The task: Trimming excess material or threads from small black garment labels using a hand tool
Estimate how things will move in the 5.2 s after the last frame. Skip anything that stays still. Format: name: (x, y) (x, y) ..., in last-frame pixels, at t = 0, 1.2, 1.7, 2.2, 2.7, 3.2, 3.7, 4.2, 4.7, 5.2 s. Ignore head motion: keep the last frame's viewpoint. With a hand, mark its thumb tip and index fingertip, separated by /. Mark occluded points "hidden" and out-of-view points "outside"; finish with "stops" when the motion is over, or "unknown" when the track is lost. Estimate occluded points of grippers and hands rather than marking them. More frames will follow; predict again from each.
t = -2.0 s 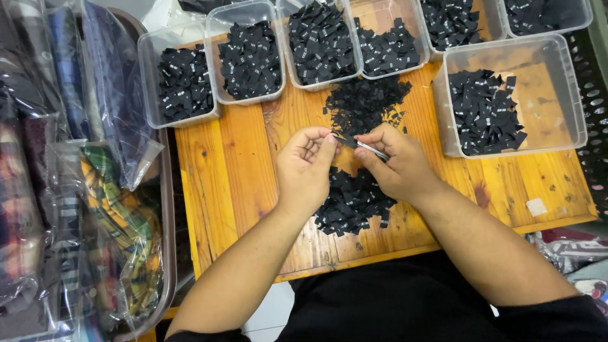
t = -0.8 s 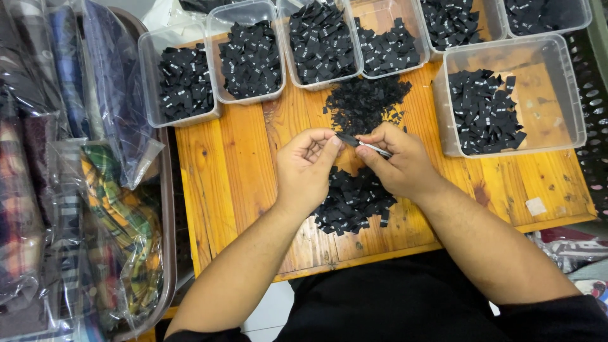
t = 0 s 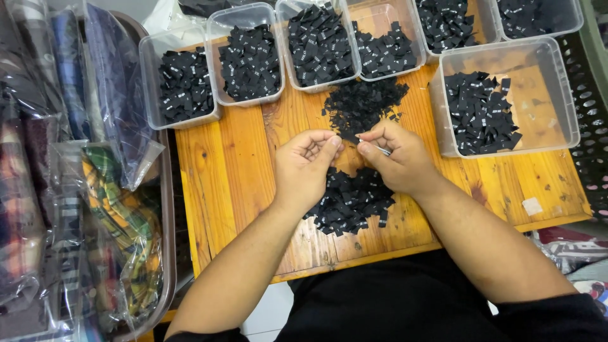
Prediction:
thread snips with black blades: (362, 142) (372, 127) (372, 132) (370, 133) (359, 143) stops
small black garment label: (339, 136) (339, 142) (332, 140) (318, 141) (327, 135) (332, 137) (335, 137) stops
left hand: (336, 138)/(337, 135) (334, 141)/(338, 136) (333, 142)/(337, 132) (329, 138)/(325, 135) (330, 137)/(327, 127) (332, 141)/(332, 134) (333, 141)/(334, 135) stops
right hand: (362, 145)/(360, 139) (378, 133)/(374, 124) (379, 137)/(376, 126) (375, 138)/(371, 126) (357, 148)/(353, 137) (357, 150)/(352, 141) (357, 149)/(354, 142) stops

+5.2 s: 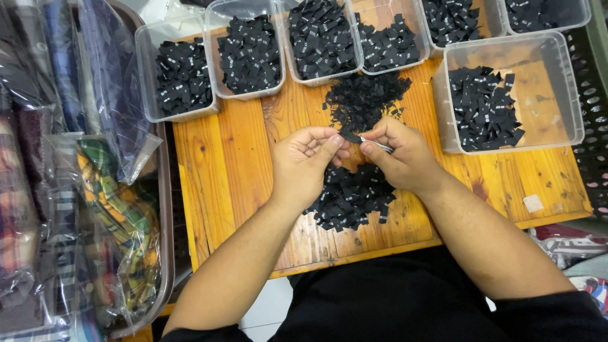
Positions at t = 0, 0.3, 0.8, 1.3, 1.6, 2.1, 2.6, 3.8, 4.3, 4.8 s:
thread snips with black blades: (363, 140) (363, 140) (365, 139) (365, 137) (363, 138) (363, 139) (370, 129) (370, 127) (364, 136) (362, 137)
left hand: (338, 137)/(339, 132) (338, 137)/(338, 133) (339, 137)/(339, 132) (337, 134)/(338, 127) (336, 134)/(337, 128) (336, 136)/(338, 130) (335, 131)/(334, 124) (332, 135)/(326, 125) (331, 134)/(326, 127) (329, 133)/(330, 123)
right hand: (362, 143)/(360, 139) (362, 144)/(360, 140) (365, 141)/(363, 137) (368, 142)/(363, 139) (364, 143)/(362, 139) (363, 142)/(361, 139) (373, 134)/(369, 127) (375, 132)/(369, 122) (366, 140)/(359, 134) (364, 142)/(359, 135)

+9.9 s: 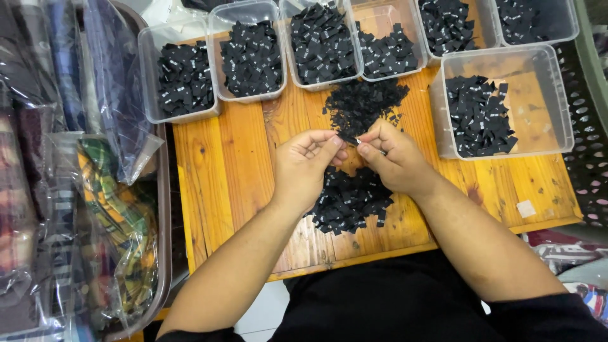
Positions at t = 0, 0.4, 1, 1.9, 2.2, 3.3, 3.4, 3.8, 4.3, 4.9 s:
thread snips with black blades: (359, 142) (362, 136) (372, 118) (363, 122) (381, 121) (377, 125) (376, 124) (376, 125) (373, 148) (369, 145)
small black garment label: hidden hidden hidden hidden hidden (301, 185) (302, 185) (324, 135) (318, 108) (327, 108)
left hand: (338, 137)/(339, 132) (338, 137)/(339, 133) (339, 139)/(347, 129) (475, 126)/(508, 108) (317, 163)/(324, 156) (298, 188)/(297, 184) (301, 186)/(301, 181) (325, 143)/(315, 145) (317, 109)/(317, 104) (326, 112)/(319, 93)
right hand: (362, 146)/(358, 143) (367, 141)/(360, 138) (366, 127)/(373, 114) (383, 126)/(396, 109) (378, 130)/(383, 116) (378, 130)/(376, 122) (377, 130)/(376, 123) (375, 131)/(374, 121) (368, 151)/(378, 141) (366, 146)/(374, 141)

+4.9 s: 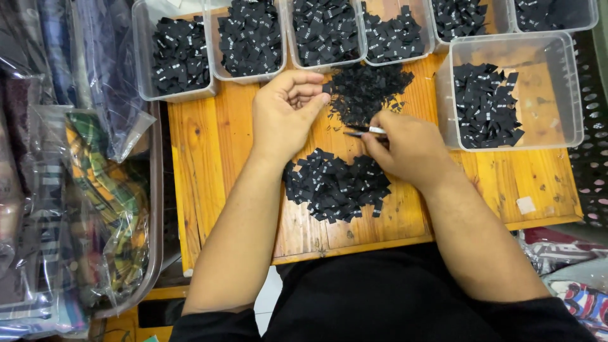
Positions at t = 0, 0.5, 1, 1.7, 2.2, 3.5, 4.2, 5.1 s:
thread snips with black blades: (370, 132) (364, 131) (382, 109) (374, 115) (370, 117) (367, 119) (389, 102) (381, 112)
small black garment label: (327, 89) (327, 87) (342, 93) (354, 103) (355, 106) (357, 108) (354, 100) (361, 104)
left hand: (326, 94)/(320, 74) (324, 89)/(324, 79) (338, 96)/(339, 84) (351, 106)/(355, 103) (353, 108)/(357, 106) (352, 108)/(358, 108) (353, 103)/(357, 101) (360, 108)/(359, 96)
right hand: (367, 133)/(375, 127) (361, 131)/(370, 126) (376, 116)/(375, 111) (383, 119)/(372, 130) (378, 122)/(368, 134) (372, 117)/(370, 132) (399, 103)/(386, 126) (386, 112)/(378, 132)

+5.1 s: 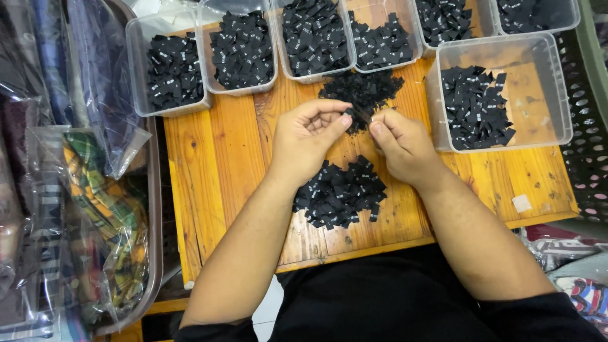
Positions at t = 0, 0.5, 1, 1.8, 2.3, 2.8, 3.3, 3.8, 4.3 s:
thread snips with black blades: (371, 119) (369, 121) (365, 123) (364, 124) (362, 124) (380, 108) (380, 106) stops
small black garment label: (351, 112) (348, 112) (349, 115) (349, 116) (349, 116) (352, 115) (436, 125) hidden hidden
left hand: (350, 116)/(348, 105) (344, 116)/(347, 112) (346, 117)/(350, 114) (347, 117)/(349, 112) (347, 116)/(349, 113) (347, 122)/(351, 112) (424, 122)/(436, 123) (447, 117)/(476, 105) (288, 158)/(299, 145)
right hand: (376, 118)/(370, 139) (373, 120)/(369, 138) (370, 124)/(365, 138) (370, 123)/(366, 141) (367, 124)/(364, 140) (387, 110)/(374, 128) (386, 114)/(375, 110) (383, 104)/(378, 105) (382, 106)/(374, 114)

